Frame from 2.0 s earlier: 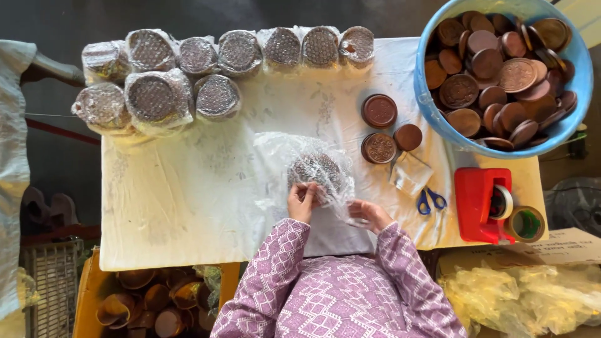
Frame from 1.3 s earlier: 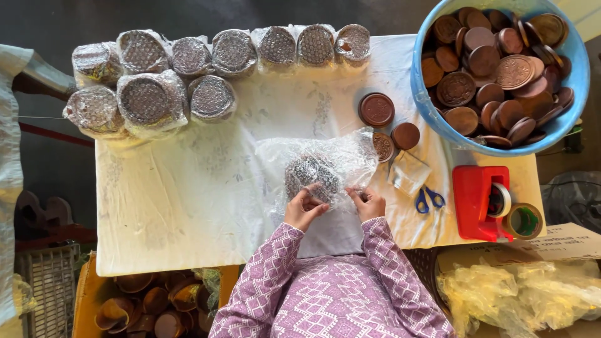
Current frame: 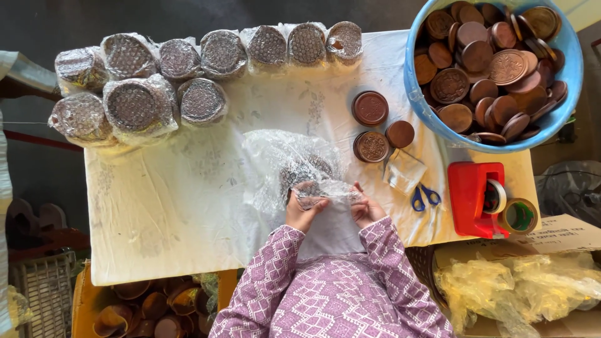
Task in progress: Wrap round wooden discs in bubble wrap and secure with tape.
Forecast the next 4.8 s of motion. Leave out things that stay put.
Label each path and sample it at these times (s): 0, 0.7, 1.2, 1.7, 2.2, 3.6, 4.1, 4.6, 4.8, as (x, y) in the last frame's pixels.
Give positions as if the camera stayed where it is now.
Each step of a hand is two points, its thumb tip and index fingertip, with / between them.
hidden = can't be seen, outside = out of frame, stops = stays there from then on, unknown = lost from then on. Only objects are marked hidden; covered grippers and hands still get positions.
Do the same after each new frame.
bubble wrap sheet: (297, 171) (298, 178) (288, 180) (288, 187) (293, 189) (292, 187) (294, 174) (305, 175) (307, 176)
blue-handled scissors: (419, 189) (419, 189) (419, 189) (419, 189) (425, 211) (333, 199) (335, 185) (371, 200) (371, 226)
small clear plastic packet: (404, 171) (404, 171) (404, 171) (404, 171) (394, 178) (425, 163) stops
left hand: (324, 201)/(311, 184) (330, 214)/(322, 193) (317, 211)/(317, 200) (320, 217)/(306, 190) (317, 221)/(306, 187) (327, 214)/(327, 207) (318, 218)/(316, 207) (327, 223)/(325, 187) (329, 225)/(328, 186)
right hand: (360, 192)/(356, 182) (357, 174)/(361, 153) (315, 201)/(312, 185) (424, 204)/(434, 197) (432, 229)/(444, 221) (329, 219)/(352, 192) (345, 192)/(349, 174) (368, 219)/(373, 195) (375, 239)/(378, 229)

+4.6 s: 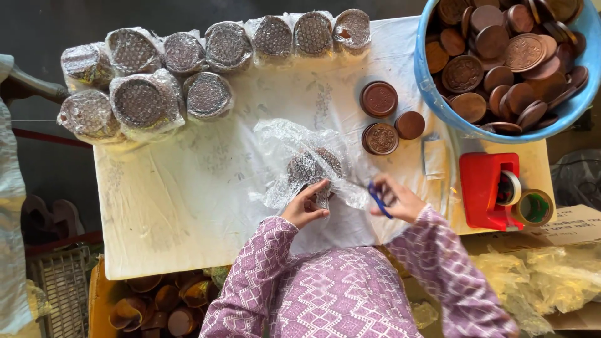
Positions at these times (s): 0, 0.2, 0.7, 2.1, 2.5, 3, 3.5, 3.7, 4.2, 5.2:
bubble wrap sheet: (305, 166) (307, 167) (304, 167) (293, 173) (288, 174) (285, 176) (284, 176) (286, 177) (288, 175) (298, 176)
blue-handled scissors: (373, 193) (372, 219) (356, 212) (378, 185) stops
crumpled scrap of clear tape: hidden hidden hidden hidden hidden hidden (456, 211) (449, 196) (446, 166) (440, 101)
left hand: (327, 216)/(326, 178) (329, 217)/(329, 177) (326, 224)/(329, 179) (324, 215)/(312, 176) (314, 196)/(304, 176) (309, 198)/(299, 180) (310, 197)/(300, 179) (310, 198)/(301, 181) (311, 195)/(303, 178) (319, 203)/(315, 184)
right hand: (370, 212)/(375, 188) (377, 232)/(380, 222) (363, 226)/(369, 216) (328, 220)/(330, 209) (343, 217)/(347, 211) (441, 195)/(445, 192) (460, 205)/(462, 205) (461, 194)/(466, 191) (432, 110)/(443, 113) (454, 118)/(446, 91)

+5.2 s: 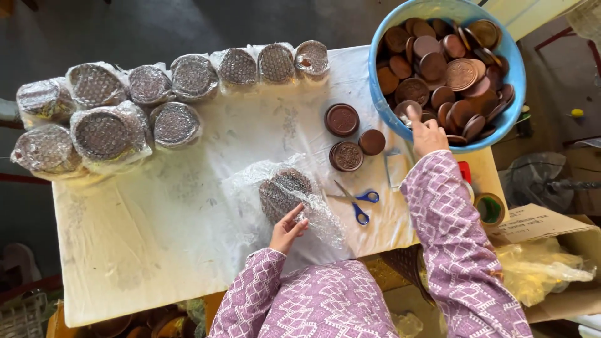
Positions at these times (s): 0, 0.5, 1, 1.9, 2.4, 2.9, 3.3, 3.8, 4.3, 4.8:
crumpled scrap of clear tape: (406, 118) (403, 117) (356, 185) hidden hidden hidden hidden hidden hidden hidden
left hand: (305, 222)/(300, 204) (306, 220)/(299, 202) (304, 224)/(298, 206) (291, 222)/(289, 221) (205, 237)/(194, 239) outside (255, 177)/(244, 170) (249, 168)/(240, 161) (310, 200)/(284, 176) (285, 205)/(256, 180)
right hand: (420, 133)/(410, 109) (395, 131)/(403, 123) (393, 142)/(398, 144) (305, 205)/(303, 199) (300, 207)/(296, 192) (300, 204)/(296, 195) (300, 206)/(295, 199) (298, 199)/(296, 174) (328, 179)/(330, 165) (328, 191)/(334, 176)

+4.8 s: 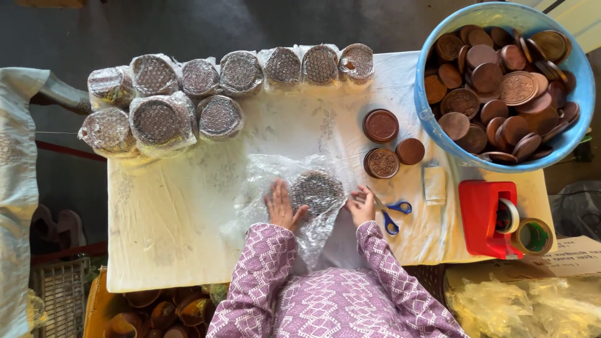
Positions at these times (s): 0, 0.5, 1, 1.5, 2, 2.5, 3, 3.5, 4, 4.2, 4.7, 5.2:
octagonal wooden disc: (316, 194) (316, 194) (319, 194) (371, 190) (336, 189) (322, 197) (310, 192) stops
left hand: (307, 209)/(281, 182) (321, 206)/(295, 177) (320, 210)/(293, 176) (323, 204)/(306, 182) (353, 223)/(355, 214) (289, 189)/(307, 193) (299, 195)/(296, 189) (302, 199)/(281, 186) (250, 204)/(237, 200) (234, 198)/(213, 194) (237, 195)/(234, 197) (266, 194)/(259, 196)
right hand: (351, 199)/(358, 185) (333, 198)/(342, 192) (322, 203)/(336, 193) (374, 196)/(382, 188) (344, 194)/(359, 180) (326, 202)/(329, 194) (329, 226)/(342, 196) (333, 223)/(343, 191) (348, 200)/(354, 192) (354, 186)/(363, 178) (305, 209)/(302, 196) (354, 185)/(371, 170)

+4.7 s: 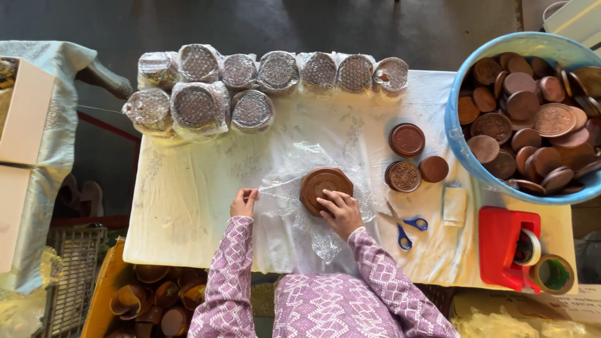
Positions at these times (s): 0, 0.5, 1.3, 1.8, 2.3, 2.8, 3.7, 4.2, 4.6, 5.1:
bubble wrap sheet: (316, 198) (325, 199) (327, 189) (323, 183) (325, 184) (333, 181) (340, 178) (339, 175) (339, 174) (329, 186)
left hand: (258, 191)/(254, 193) (285, 193)/(279, 195) (348, 216)/(334, 192) (355, 225)/(341, 198) (337, 229)/(339, 213) (309, 181)/(312, 173) (320, 159)/(314, 155) (330, 209)/(331, 177) (319, 178)/(306, 162) (307, 207)/(308, 204)
right hand: (323, 211)/(321, 197) (373, 193)/(391, 180) (370, 194)/(368, 190) (334, 193)/(338, 189) (325, 192)/(329, 189) (325, 189)/(330, 188) (327, 192)/(332, 191) (329, 193)/(331, 191) (326, 201)/(323, 189) (326, 183)/(336, 186)

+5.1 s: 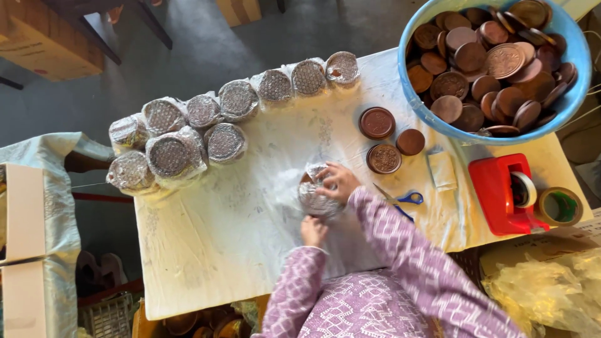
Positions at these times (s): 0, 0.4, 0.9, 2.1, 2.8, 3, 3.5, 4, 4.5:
octagonal wooden disc: (324, 192) (324, 192) (324, 192) (323, 189) (343, 212) stops
bubble wrap sheet: (317, 192) (326, 194) (333, 186) (322, 188) (324, 196) (326, 200) (325, 207) stops
strip of clear tape: hidden hidden hidden hidden hidden hidden hidden (516, 224) (516, 240)
left hand: (314, 215)/(314, 212) (329, 206)/(317, 184) (333, 196)/(331, 174) (329, 199)/(326, 183) (326, 212)/(324, 198) (323, 212)/(320, 198) (321, 217)/(318, 203) stops
right hand: (318, 189)/(329, 188) (334, 200)/(336, 193) (337, 202)/(337, 170) (336, 205)/(335, 188) (498, 212)/(498, 213) (540, 221)/(544, 219) (500, 224)/(500, 224) (519, 230)/(522, 227) (514, 244)/(528, 248)

